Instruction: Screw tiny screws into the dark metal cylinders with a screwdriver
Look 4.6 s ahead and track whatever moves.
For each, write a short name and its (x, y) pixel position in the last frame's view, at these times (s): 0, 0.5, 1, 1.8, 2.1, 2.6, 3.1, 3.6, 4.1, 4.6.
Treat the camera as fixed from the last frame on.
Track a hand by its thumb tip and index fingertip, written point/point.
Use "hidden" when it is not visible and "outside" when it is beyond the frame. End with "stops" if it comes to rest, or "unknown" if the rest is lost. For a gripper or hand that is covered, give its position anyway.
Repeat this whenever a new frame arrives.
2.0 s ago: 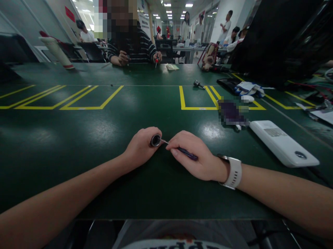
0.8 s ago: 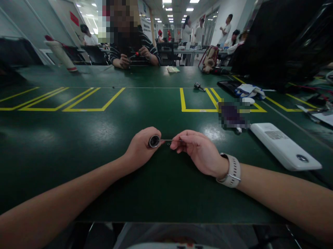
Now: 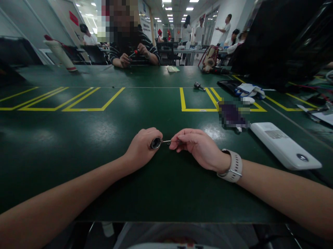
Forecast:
dark metal cylinder: (156, 143) (163, 135) (163, 136) (157, 128) (158, 131) (164, 130) (161, 133) (162, 138) stops
purple-handled screwdriver: (180, 141) (185, 131) (186, 133) (194, 131) (193, 132) (196, 134) (190, 151) (187, 161) (188, 163) (188, 164)
left hand: (158, 141)/(159, 145) (163, 134)/(165, 136) (164, 133)/(165, 137) (167, 129)/(159, 127) (168, 134)/(161, 127) (167, 136)/(170, 125) (164, 136)/(166, 125) (166, 137)/(169, 132) stops
right hand: (178, 138)/(174, 141) (183, 127)/(179, 131) (185, 129)/(181, 132) (190, 121)/(196, 132) (185, 125)/(189, 135) (185, 127)/(190, 140) (180, 149)/(180, 157) (174, 157)/(174, 161) (176, 157)/(175, 162) (176, 158)/(175, 164)

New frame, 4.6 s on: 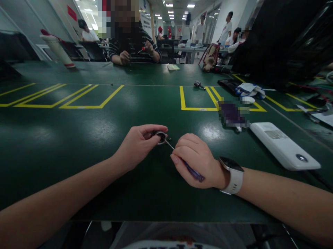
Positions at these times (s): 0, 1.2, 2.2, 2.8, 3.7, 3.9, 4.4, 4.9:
purple-handled screwdriver: (186, 164) (190, 152) (193, 142) (192, 143) (189, 150) (191, 155) (190, 148) (189, 145)
left hand: (164, 136)/(169, 130) (166, 144)/(171, 133) (167, 141)/(168, 128) (168, 140)/(167, 129) (166, 135)/(165, 128) (166, 135)/(165, 127) (166, 137)/(165, 129) (168, 140)/(168, 131)
right hand: (174, 158)/(174, 164) (177, 148)/(182, 157) (179, 135)/(183, 148) (179, 135)/(182, 148) (175, 145)/(182, 157) (177, 148)/(183, 160) (177, 141)/(182, 154) (177, 137)/(181, 150)

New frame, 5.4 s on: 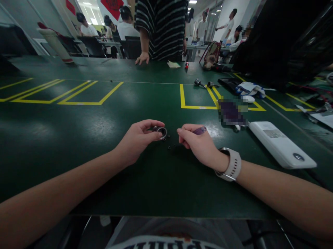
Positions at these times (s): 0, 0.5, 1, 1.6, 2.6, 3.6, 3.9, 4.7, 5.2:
dark metal cylinder: (161, 133) (160, 132) (159, 135) (154, 129) (155, 128) (158, 133) (158, 133) (154, 130) (158, 128)
purple-handled screwdriver: (190, 137) (189, 144) (186, 152) (191, 141) (190, 143) (184, 153) (183, 154) (193, 138) (191, 132)
left hand: (166, 134)/(165, 126) (164, 133)/(164, 125) (163, 132)/(164, 127) (160, 127)/(160, 123) (159, 128)/(159, 121) (164, 132)/(162, 126) (163, 133)/(162, 126) (161, 130)/(159, 124) (163, 132)/(159, 122)
right hand: (177, 131)/(181, 144) (177, 137)/(177, 147) (172, 146)/(174, 155) (179, 132)/(180, 146) (178, 135)/(181, 150) (171, 150)/(174, 159) (169, 149)/(173, 159) (182, 130)/(181, 144) (182, 124)/(183, 136)

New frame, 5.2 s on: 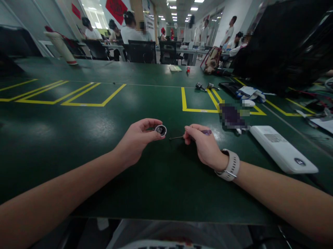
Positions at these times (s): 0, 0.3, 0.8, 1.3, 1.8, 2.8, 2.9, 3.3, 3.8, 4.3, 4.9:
purple-handled screwdriver: (194, 135) (193, 136) (195, 134) (201, 135) (193, 146) (191, 153) (190, 153) (189, 156) (187, 158) (185, 160) (185, 161)
tiny black screw: (170, 139) (171, 140) (174, 143) (168, 131) hidden hidden hidden hidden hidden hidden hidden
left hand: (165, 134)/(162, 124) (165, 135)/(160, 124) (167, 135)/(161, 124) (166, 135)/(164, 126) (167, 133)/(165, 127) (166, 134)/(166, 129) stops
right hand: (184, 126)/(185, 139) (184, 128)/(185, 140) (184, 128)/(187, 138) (193, 125)/(192, 139) (180, 139)/(180, 151) (177, 145)/(177, 156) (177, 146)/(177, 156) (175, 149)/(175, 157) (173, 152)/(175, 159) (171, 153)/(173, 160) (172, 154)/(173, 162)

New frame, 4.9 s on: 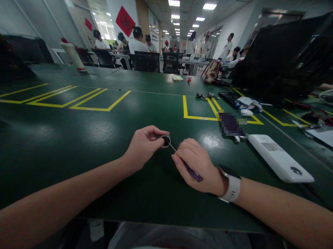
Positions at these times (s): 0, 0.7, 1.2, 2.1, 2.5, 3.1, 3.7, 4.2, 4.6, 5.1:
dark metal cylinder: (165, 141) (166, 138) (165, 137) (158, 127) (159, 128) (162, 129) (167, 136) stops
purple-handled screwdriver: (186, 165) (188, 157) (190, 152) (178, 155) (196, 143) (196, 144) (196, 142) (195, 147) (193, 149) (191, 150)
left hand: (169, 140)/(168, 136) (170, 145)/(170, 134) (169, 144)/(168, 134) (159, 128)/(157, 122) (160, 128)/(159, 123) (163, 130)/(162, 124) (169, 138)/(165, 130) (169, 138)/(165, 133) stops
right hand: (175, 159)/(176, 166) (178, 152)/(180, 160) (179, 147)/(183, 158) (172, 160)/(172, 160) (186, 130)/(195, 146) (185, 132)/(191, 149) (188, 138)/(186, 143) (185, 144)/(183, 152) (182, 146)/(182, 154) (181, 148)/(181, 155)

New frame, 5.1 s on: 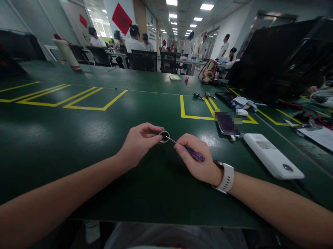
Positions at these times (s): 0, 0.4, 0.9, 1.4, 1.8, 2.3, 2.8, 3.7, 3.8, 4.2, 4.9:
purple-handled screwdriver: (187, 149) (185, 151) (185, 153) (181, 158) (183, 157) (186, 147) (188, 140) (188, 145) (189, 145) (189, 145) (183, 149)
left hand: (167, 138)/(163, 132) (166, 137)/(163, 133) (166, 136)/(164, 134) (165, 137)/(163, 133) (165, 136)/(162, 134) (167, 137)/(164, 132) (165, 135)/(162, 129) (163, 137)/(161, 129) (162, 136)/(161, 129) (161, 137)/(160, 130) (160, 139)/(162, 134)
right hand: (177, 147)/(177, 154) (174, 149)/(174, 155) (175, 150)/(174, 156) (172, 156)/(170, 159) (173, 155)/(172, 159) (174, 145)/(174, 150) (180, 138)/(177, 141) (178, 141)/(179, 149) (179, 141)/(180, 149) (179, 141)/(180, 151) (173, 147)/(174, 155)

